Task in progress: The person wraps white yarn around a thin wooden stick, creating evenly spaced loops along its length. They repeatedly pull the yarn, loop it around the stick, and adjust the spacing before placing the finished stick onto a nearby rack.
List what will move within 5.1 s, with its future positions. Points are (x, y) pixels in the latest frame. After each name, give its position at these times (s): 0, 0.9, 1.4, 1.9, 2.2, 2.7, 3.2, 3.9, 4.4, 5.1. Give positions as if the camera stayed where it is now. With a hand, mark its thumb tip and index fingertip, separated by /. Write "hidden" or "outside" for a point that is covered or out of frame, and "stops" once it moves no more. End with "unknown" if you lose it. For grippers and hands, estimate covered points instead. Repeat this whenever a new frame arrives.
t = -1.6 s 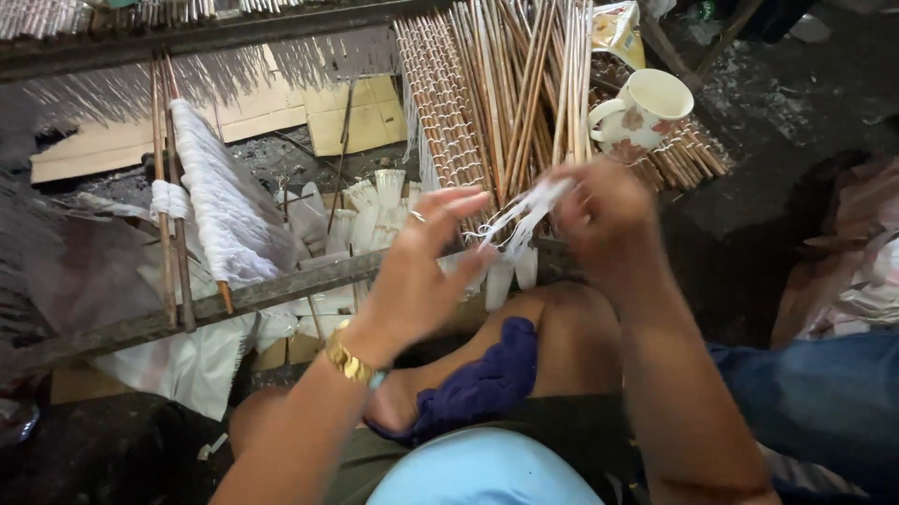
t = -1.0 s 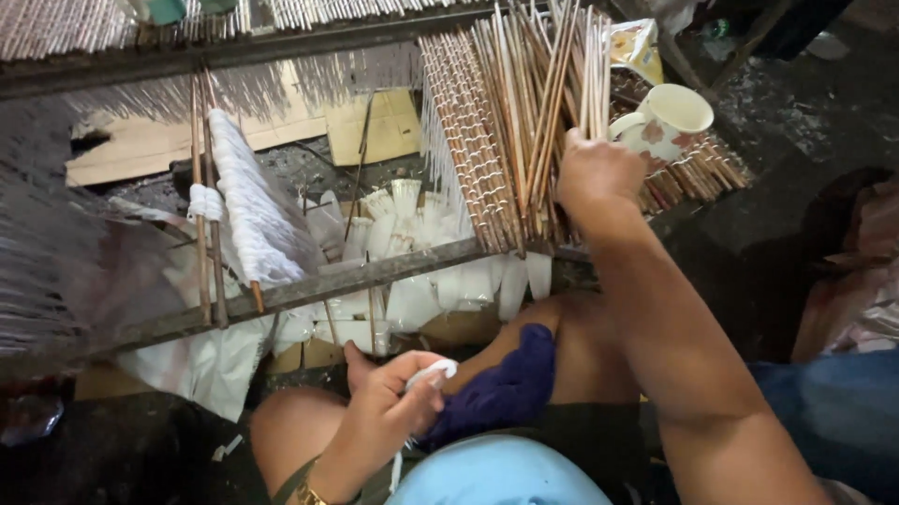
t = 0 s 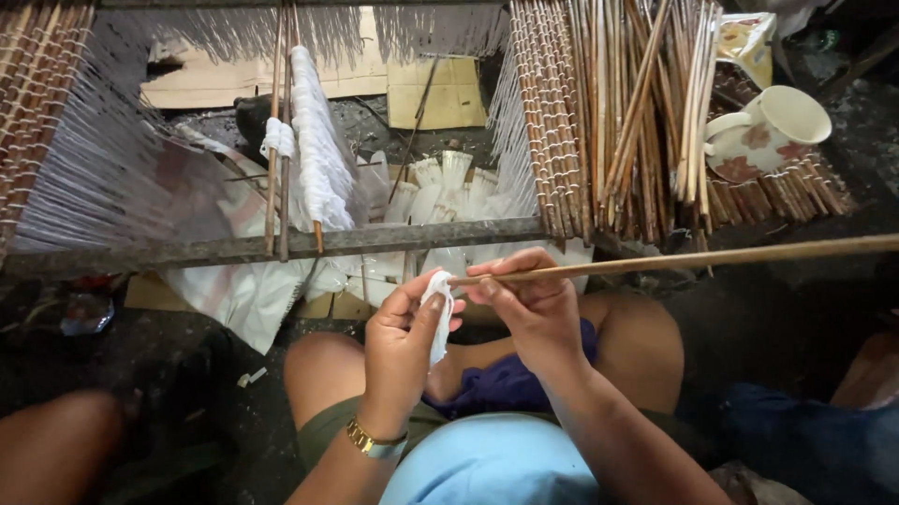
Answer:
thin wooden stick: (688, 260) (683, 306) (665, 283) (535, 285) (335, 233) (457, 302) (444, 270) (448, 274) (473, 281) (454, 272)
bunch of white yarn loops: (440, 311) (445, 307) (459, 312) (259, 293) (424, 292) (430, 367) (513, 312) (537, 326) (555, 323) (551, 318)
left hand: (439, 296)/(440, 272) (427, 292)/(431, 269) (468, 311)/(468, 300) (175, 288)/(205, 267) (379, 262)/(427, 271) (443, 317)/(460, 290) (363, 273)/(384, 235) (523, 323)/(531, 318) (544, 331)/(537, 327) (537, 331)/(542, 319)
right hand: (480, 281)/(496, 274) (471, 281)/(487, 277) (492, 304)/(494, 309) (759, 287)/(746, 274) (574, 363)/(546, 351) (542, 291)/(522, 276) (549, 293)/(529, 274) (560, 313)/(555, 304) (598, 310)/(575, 309) (589, 308)/(568, 306)

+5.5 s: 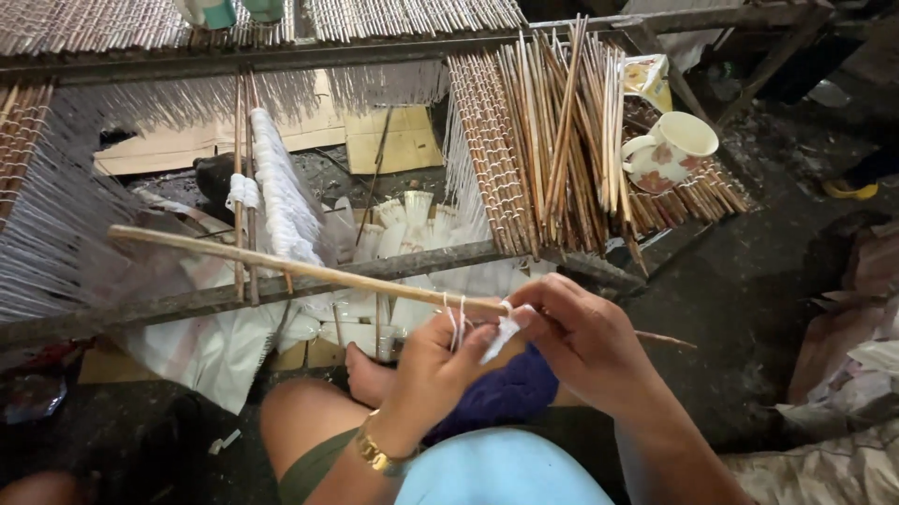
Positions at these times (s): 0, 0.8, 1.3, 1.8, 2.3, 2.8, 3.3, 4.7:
thin wooden stick: (405, 290) (421, 274) (417, 283) (439, 287) (449, 279) (497, 273) (502, 271) (550, 263)
bunch of white yarn loops: (499, 332) (496, 320) (495, 330) (515, 330) (510, 327) (511, 315) (515, 322) (505, 303)
left hand: (488, 324)/(501, 314) (474, 314)/(479, 305) (481, 318)/(491, 315) (482, 315)/(488, 325) (444, 296)/(456, 292) (403, 277)/(418, 274) (434, 289)/(452, 272) (324, 263)/(336, 270)
right hand: (522, 311)/(515, 309) (528, 295)/(529, 303) (509, 313)/(528, 309) (506, 326)/(540, 305) (530, 306)/(559, 298) (575, 293)/(549, 273) (584, 293)/(552, 272) (585, 276)/(582, 259)

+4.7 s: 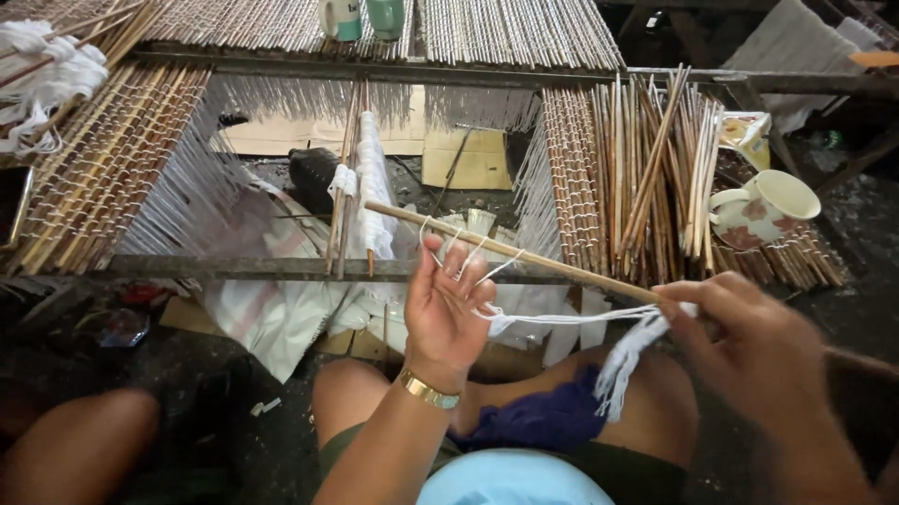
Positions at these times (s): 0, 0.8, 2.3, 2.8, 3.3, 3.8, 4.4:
thin wooden stick: (632, 292) (632, 298) (522, 252) (481, 236) (463, 229) (493, 229) (536, 253)
bunch of white yarn loops: (583, 320) (609, 363) (618, 338) (606, 345) (605, 348) (630, 358) (622, 343)
left hand: (421, 253)/(432, 260) (516, 271)/(522, 248) (566, 308)/(567, 298) (565, 294)/(578, 303) (600, 318)/(608, 322) (614, 314)/(613, 313) (578, 294)/(585, 298)
right hand: (668, 309)/(665, 293) (681, 324)/(671, 305) (657, 314)/(655, 309) (652, 321)/(651, 312) (658, 322)/(657, 314) (692, 323)/(680, 314) (712, 328)/(695, 317)

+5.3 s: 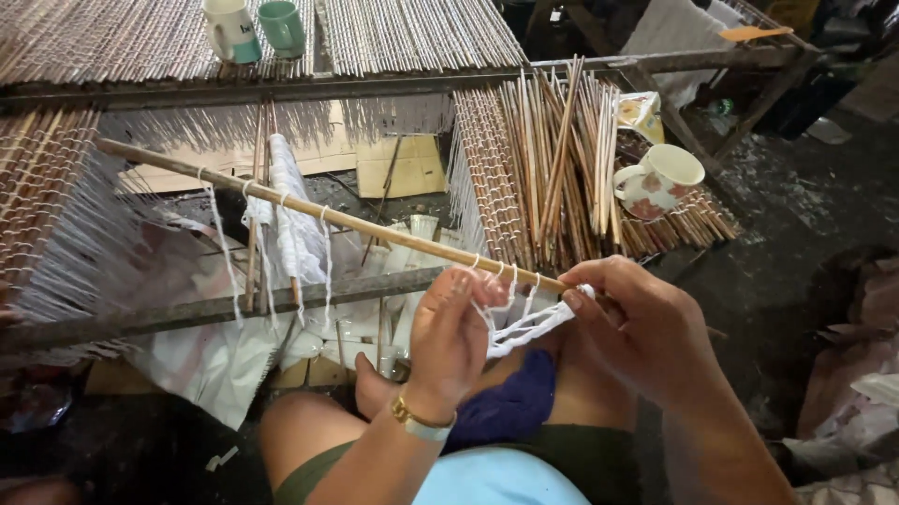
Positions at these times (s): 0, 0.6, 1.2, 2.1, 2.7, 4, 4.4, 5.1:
thin wooden stick: (414, 243) (478, 255) (566, 212) (514, 248) (367, 268) (330, 252) (322, 252) (335, 243)
bunch of white yarn loops: (513, 324) (483, 319) (470, 277) (465, 275) (519, 360) (485, 325) (502, 339) (490, 346)
left hand: (464, 275)/(484, 297) (354, 260)/(374, 254) (409, 346)/(418, 354) (447, 271)/(452, 224) (477, 292)/(498, 286) (538, 334)/(539, 328) (473, 306)/(496, 303) (473, 308)/(480, 297)
right hand: (575, 296)/(568, 286) (580, 288)/(576, 282) (664, 243)/(664, 230) (609, 273)/(604, 267) (572, 315)/(563, 308) (564, 314)/(555, 299) (567, 318)/(550, 305) (569, 307)/(576, 280)

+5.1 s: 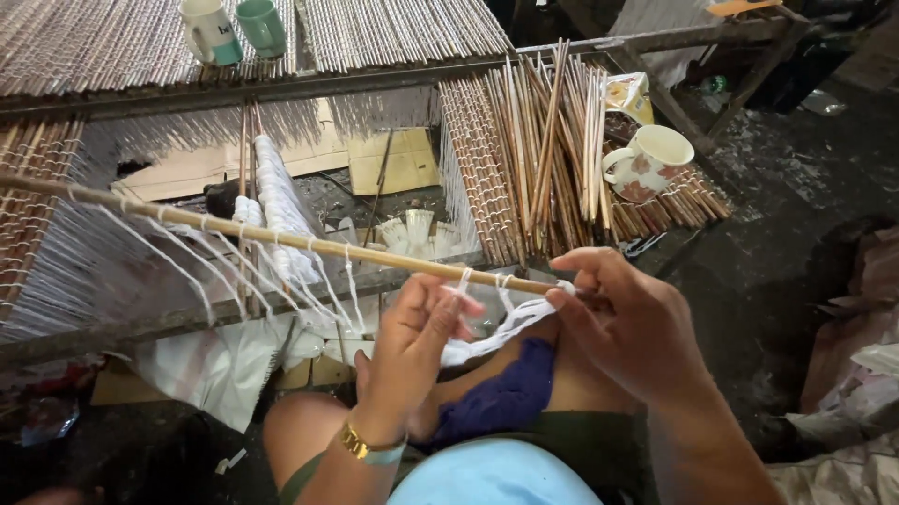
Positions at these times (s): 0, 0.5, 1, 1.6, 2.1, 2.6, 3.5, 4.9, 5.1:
thin wooden stick: (316, 244) (319, 240) (339, 226) (403, 213) (285, 252) (301, 226) (289, 209) (275, 232) (257, 257)
bunch of white yarn loops: (478, 339) (471, 332) (380, 270) (382, 268) (326, 310) (330, 281) (323, 277) (306, 289) (295, 303)
left hand: (458, 302)/(466, 291) (441, 282)/(451, 292) (361, 271)/(376, 260) (451, 336)/(460, 332) (460, 297)/(495, 271) (530, 327)/(535, 315) (480, 302)/(493, 300) (479, 309)/(485, 293) (469, 299)/(487, 288)
right hand: (555, 297)/(561, 269) (562, 292)/(554, 274) (558, 282)/(553, 269) (588, 254)/(579, 243) (563, 293)/(539, 285) (561, 291)/(536, 284) (544, 303)/(537, 283) (536, 310)/(536, 297) (533, 316)/(524, 304)

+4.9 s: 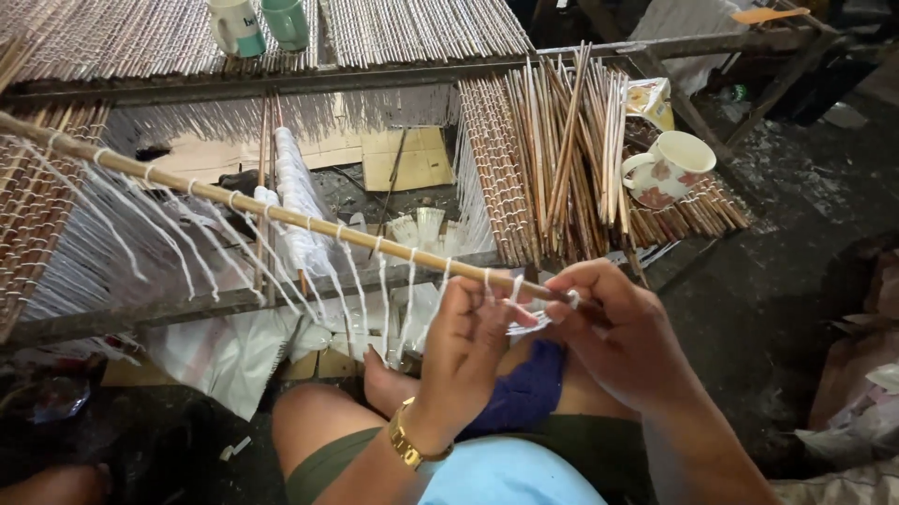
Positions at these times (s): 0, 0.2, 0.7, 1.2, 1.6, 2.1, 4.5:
thin wooden stick: (302, 220) (284, 244) (192, 250) (268, 262) (291, 243) (290, 233) (504, 58)
bunch of white yarn loops: (330, 278) (319, 291) (208, 287) (258, 291) (286, 287) (277, 281) (508, 186)
loose white yarn strand: hidden hidden (547, 386) (564, 416) stops
left hand: (501, 305)/(507, 289) (491, 295)/(508, 285) (375, 260)/(395, 254) (434, 285)/(453, 280) (498, 315)/(499, 319) (451, 293)/(458, 291) (295, 88)/(315, 82)
right hand: (556, 309)/(556, 296) (552, 315)/(544, 303) (653, 406)/(642, 405) (544, 312)/(536, 293) (522, 294)/(511, 275) (538, 294)/(515, 279) (845, 160)/(837, 146)

